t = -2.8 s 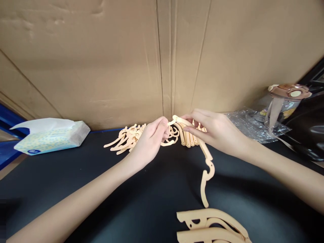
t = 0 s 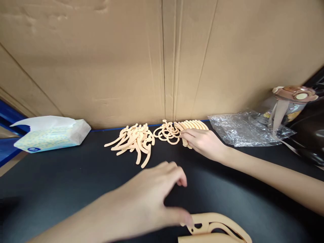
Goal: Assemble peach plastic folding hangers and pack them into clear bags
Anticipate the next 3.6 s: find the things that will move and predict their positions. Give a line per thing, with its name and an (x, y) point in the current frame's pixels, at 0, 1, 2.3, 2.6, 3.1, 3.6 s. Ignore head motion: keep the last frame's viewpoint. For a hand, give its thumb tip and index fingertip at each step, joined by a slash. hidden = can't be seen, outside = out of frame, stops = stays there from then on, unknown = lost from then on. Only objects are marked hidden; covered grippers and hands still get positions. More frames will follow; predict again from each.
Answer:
peach folding hanger: (218, 222) (218, 222) (203, 176) (202, 164) (198, 140) (179, 117)
peach folding hanger: (210, 240) (210, 240) (209, 222) (216, 212) (225, 227) (225, 227)
left hand: (189, 216)/(182, 188) (191, 149)/(187, 139) (184, 150)/(187, 156) (176, 125)/(177, 138) (169, 119)/(168, 133) (153, 118)/(162, 133)
right hand: (189, 138)/(182, 139) (207, 137)/(203, 132) (188, 154)/(181, 145) (182, 130)/(177, 124) (184, 118)/(180, 123) (208, 93)/(216, 91)

